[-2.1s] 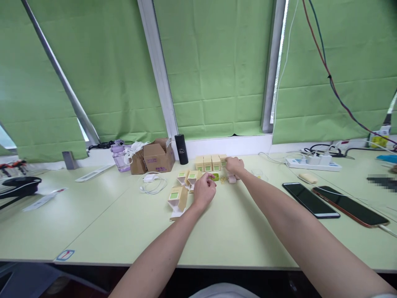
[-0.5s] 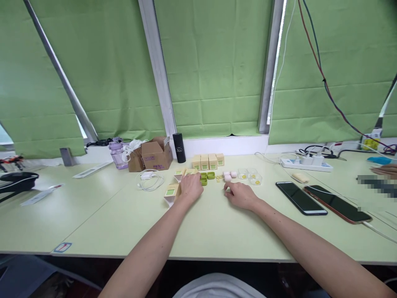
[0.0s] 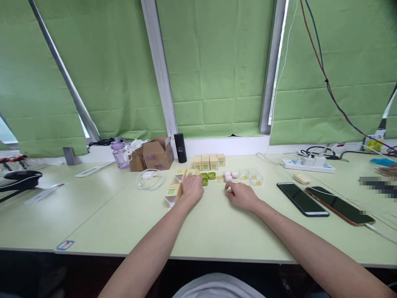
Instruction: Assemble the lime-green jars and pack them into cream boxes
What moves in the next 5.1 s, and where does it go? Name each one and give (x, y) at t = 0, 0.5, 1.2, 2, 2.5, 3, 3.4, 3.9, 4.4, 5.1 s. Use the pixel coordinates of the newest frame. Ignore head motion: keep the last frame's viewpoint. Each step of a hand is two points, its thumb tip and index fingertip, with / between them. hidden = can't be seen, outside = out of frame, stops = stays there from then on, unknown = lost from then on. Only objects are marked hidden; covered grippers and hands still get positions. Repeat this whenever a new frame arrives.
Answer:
lime-green jar shell: (204, 179) (204, 179) (221, 181) (225, 179) (224, 180) (223, 178) (222, 176) (222, 178) (223, 177) (225, 176)
left hand: (198, 185)/(201, 186) (200, 186)/(201, 188) (216, 185)/(218, 189) (215, 185)/(219, 174) (218, 187)/(222, 175) (218, 183)/(220, 174) (218, 179)/(217, 174) (218, 178)/(217, 177) (215, 176)/(218, 178) (219, 181)/(219, 181)
right hand: (229, 193)/(227, 190) (229, 191)/(227, 189) (225, 189)/(224, 176) (229, 185)/(227, 175) (227, 186)/(227, 174) (226, 182)/(228, 172) (226, 184)/(228, 172) (226, 184)/(226, 174) (225, 183)/(226, 174) (228, 180)/(228, 174)

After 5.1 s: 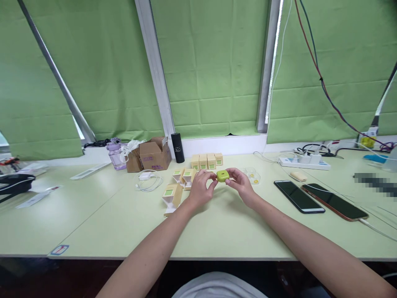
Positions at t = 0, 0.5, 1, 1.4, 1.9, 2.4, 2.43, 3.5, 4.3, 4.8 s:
lime-green jar shell: (223, 175) (221, 178) (217, 176) (210, 172) (210, 172) (209, 172) (209, 172) (214, 176) (216, 177) (217, 178)
left hand: (216, 181)/(217, 180) (218, 185)/(222, 171) (217, 182)/(218, 171) (213, 178)/(209, 167) (213, 179)/(207, 168) (212, 179)/(207, 168) (211, 179)/(207, 168) (214, 183)/(213, 171) (215, 185)/(216, 172) (217, 186)/(218, 173)
right hand: (225, 179)/(225, 174) (223, 180)/(223, 175) (225, 176)/(224, 175) (228, 187)/(219, 182) (222, 187)/(218, 186) (222, 185)/(221, 184) (223, 185)/(222, 185) (227, 172)/(229, 180) (224, 178)/(225, 175) (223, 181)/(223, 178)

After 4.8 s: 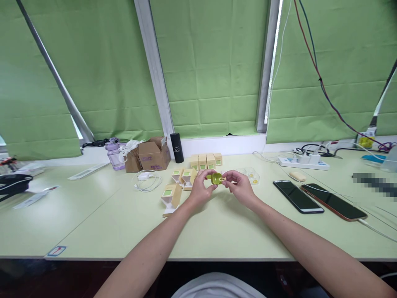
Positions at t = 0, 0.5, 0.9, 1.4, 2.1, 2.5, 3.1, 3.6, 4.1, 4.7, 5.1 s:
left hand: (216, 186)/(217, 174) (218, 187)/(219, 176) (218, 187)/(220, 176) (219, 188)/(221, 177) (219, 189)/(222, 177) (219, 189)/(222, 178) (219, 185)/(219, 174) (213, 178)/(215, 176) (216, 179)/(217, 181) stops
right hand: (222, 181)/(222, 178) (225, 180)/(220, 179) (225, 180)/(220, 180) (225, 181)/(221, 182) (226, 182)/(222, 185) (225, 182)/(221, 185) (225, 186)/(217, 172) (226, 181)/(222, 170) (225, 184)/(220, 174) stops

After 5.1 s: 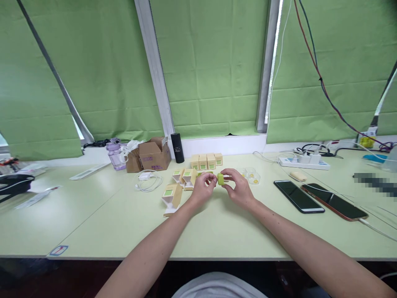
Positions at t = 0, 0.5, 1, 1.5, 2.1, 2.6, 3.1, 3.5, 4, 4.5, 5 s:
left hand: (216, 178)/(217, 182) (216, 178)/(216, 182) (216, 178)/(216, 182) (216, 178)/(215, 182) (215, 179)/(215, 182) (213, 178)/(213, 181) (213, 179)/(213, 172) (218, 185)/(218, 173) stops

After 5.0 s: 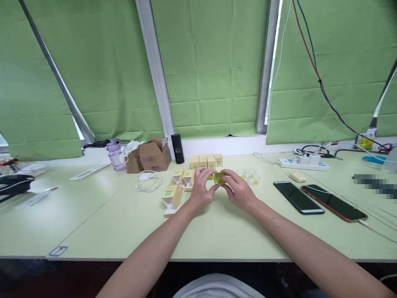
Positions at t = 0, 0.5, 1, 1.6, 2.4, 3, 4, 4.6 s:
lime-green jar shell: (219, 178) (220, 178) (220, 178) (220, 176) (222, 176) (221, 180) (214, 174) (210, 174)
left hand: (218, 184)/(218, 174) (219, 184)/(218, 174) (219, 184)/(218, 173) (219, 182)/(217, 173) (216, 183)/(216, 169) (221, 185)/(222, 172) (218, 181)/(212, 169) (213, 183)/(206, 170)
right hand: (225, 184)/(218, 180) (225, 184)/(217, 181) (225, 183)/(216, 178) (225, 182)/(221, 174) (226, 177)/(226, 175) (225, 177)/(223, 178) (234, 178)/(230, 175) (230, 182)/(227, 176)

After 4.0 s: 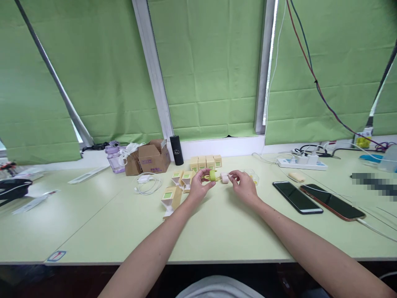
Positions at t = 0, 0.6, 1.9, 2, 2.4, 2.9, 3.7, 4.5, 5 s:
left hand: (217, 182)/(211, 171) (211, 184)/(205, 172) (209, 182)/(202, 171) (210, 183)/(202, 170) (210, 183)/(203, 171) (210, 184)/(206, 172) (214, 186)/(212, 174) (217, 187)/(215, 175) (218, 186)/(217, 174)
right hand: (233, 178)/(229, 176) (229, 183)/(226, 177) (223, 176)/(222, 177) (222, 178)/(222, 176) (220, 182)/(224, 175) (219, 180)/(222, 175) (218, 179)/(219, 177) (218, 177)/(219, 179) (218, 178)/(217, 175)

